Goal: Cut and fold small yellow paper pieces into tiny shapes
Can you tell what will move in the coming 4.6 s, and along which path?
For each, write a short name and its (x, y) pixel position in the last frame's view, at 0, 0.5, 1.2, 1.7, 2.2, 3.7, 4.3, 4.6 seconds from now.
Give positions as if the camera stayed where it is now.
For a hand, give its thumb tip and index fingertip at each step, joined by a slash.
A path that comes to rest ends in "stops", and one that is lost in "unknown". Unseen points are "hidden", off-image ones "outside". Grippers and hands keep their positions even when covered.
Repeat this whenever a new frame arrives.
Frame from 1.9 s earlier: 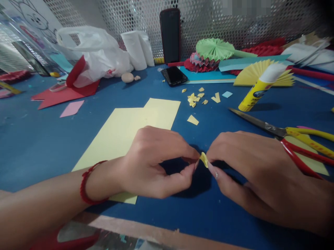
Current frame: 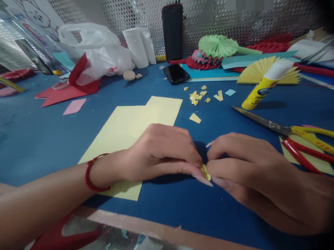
tiny folded yellow paper piece: (206, 172) (205, 172) (204, 170) (208, 172) hidden (200, 165) (201, 163) (203, 154)
left hand: (208, 179)/(205, 187) (208, 181)/(202, 178) (208, 188)/(203, 174) (208, 184)/(198, 181) (208, 170)/(202, 176) (214, 176)/(194, 179) (210, 177)/(206, 177) (209, 165)/(205, 168)
right hand: (225, 173)/(208, 183) (223, 171)/(209, 182) (218, 171)/(210, 182) (220, 166)/(209, 178) (211, 166)/(208, 176) (212, 163)/(209, 183) (209, 156)/(213, 172) (214, 156)/(213, 163)

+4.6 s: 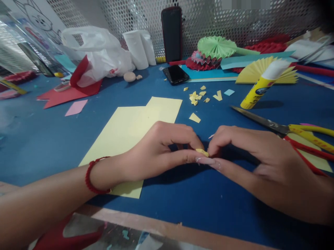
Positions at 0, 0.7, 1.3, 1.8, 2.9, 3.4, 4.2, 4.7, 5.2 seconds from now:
tiny folded yellow paper piece: (202, 152) (208, 162) (206, 164) hidden hidden hidden (188, 137) hidden hidden
left hand: (209, 162)/(205, 166) (212, 179)/(210, 181) (218, 179)/(204, 179) (216, 176)/(210, 175) (222, 155)/(199, 167) (227, 151)/(198, 170) (209, 157)/(188, 149) (195, 98)/(177, 102) (209, 78)/(203, 80)
right hand: (213, 154)/(213, 161) (198, 150)/(212, 174) (196, 151)/(216, 175) (194, 149)/(209, 175) (198, 152)/(212, 174) (197, 156)/(210, 175) (199, 166)/(201, 162) (200, 175)/(202, 164) (198, 184)/(201, 168)

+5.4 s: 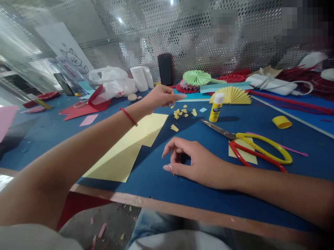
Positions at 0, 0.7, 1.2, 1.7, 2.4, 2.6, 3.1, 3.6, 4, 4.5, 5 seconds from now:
smaller yellow paper sheet: (153, 129) (153, 129) (153, 129) (153, 129) (153, 129) (153, 129) (153, 129) (153, 129) (153, 129) (153, 129) (142, 135)
yellow trapezoid paper scrap: (174, 128) (182, 119) (188, 112) (147, 135) (43, 233) hidden hidden hidden hidden hidden hidden
V-shaped yellow paper scrap: (194, 112) (194, 113) (190, 112) (148, 135) (50, 226) hidden hidden hidden hidden hidden hidden
left hand: (185, 100)/(178, 105) (201, 113)/(200, 111) (193, 111)/(189, 108) (152, 139)/(150, 133) (38, 240)/(72, 212) (133, 120)/(135, 118) unknown
right hand: (163, 169)/(166, 160) (164, 176)/(164, 168) (164, 176)/(164, 169) (163, 175)/(163, 169) (160, 177)/(163, 171) (162, 175)/(163, 170) (162, 174)/(162, 169) (161, 173)/(162, 167) (159, 174)/(161, 169) stops

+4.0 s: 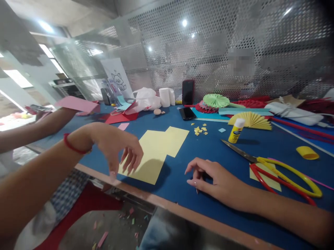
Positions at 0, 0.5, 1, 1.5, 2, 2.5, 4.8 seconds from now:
large yellow paper sheet: (149, 157) (149, 157) (149, 157) (149, 157) (149, 157) (149, 157) (165, 134)
smaller yellow paper sheet: (174, 140) (174, 140) (166, 144) (163, 143) (163, 144) (162, 143) (157, 129)
left hand: (123, 174)/(135, 167) (177, 125)/(176, 124) (164, 130)/(164, 127) (159, 132)/(160, 129) (159, 133)/(159, 130) (157, 132)/(158, 128) (156, 132)/(156, 123)

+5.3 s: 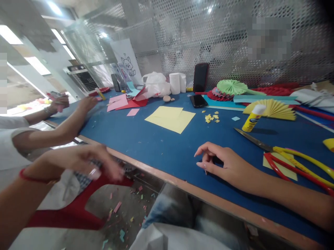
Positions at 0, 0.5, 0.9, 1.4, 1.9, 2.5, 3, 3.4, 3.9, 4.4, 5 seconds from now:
large yellow paper sheet: (172, 121) (172, 121) (172, 121) (172, 121) (172, 121) (171, 120) (169, 122) (170, 125) (157, 151) (165, 161) (165, 161)
smaller yellow paper sheet: (164, 116) (164, 116) (164, 116) (164, 116) (164, 116) (163, 117) (161, 119) (159, 124) (155, 139) (165, 146) (165, 146)

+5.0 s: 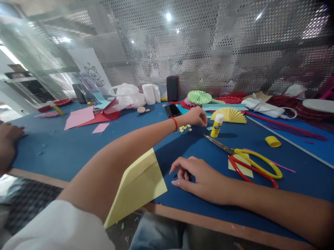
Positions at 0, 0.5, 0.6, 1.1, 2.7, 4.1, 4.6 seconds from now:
large yellow paper sheet: (138, 185) (138, 185) (138, 185) (138, 185) (124, 169) (147, 149) (147, 149)
smaller yellow paper sheet: (138, 167) (138, 167) (138, 167) (138, 167) (121, 156) (146, 134) (146, 134)
red and yellow handled scissors: (233, 151) (233, 151) (233, 151) (233, 151) (234, 152) (284, 168) (274, 166)
small light blue paper square: (209, 128) (208, 129) (205, 129) (201, 132) hidden hidden hidden
left hand: (210, 124)/(209, 121) (214, 127)/(213, 123) (211, 126)/(210, 122) (198, 129)/(198, 123) (141, 240)/(172, 194) (126, 180)/(143, 172) unknown
right hand: (172, 182)/(173, 177) (170, 183)/(170, 174) (171, 184)/(170, 175) (171, 183)/(171, 173) (191, 177)/(192, 169) (317, 195)/outside (239, 157)/(238, 149)

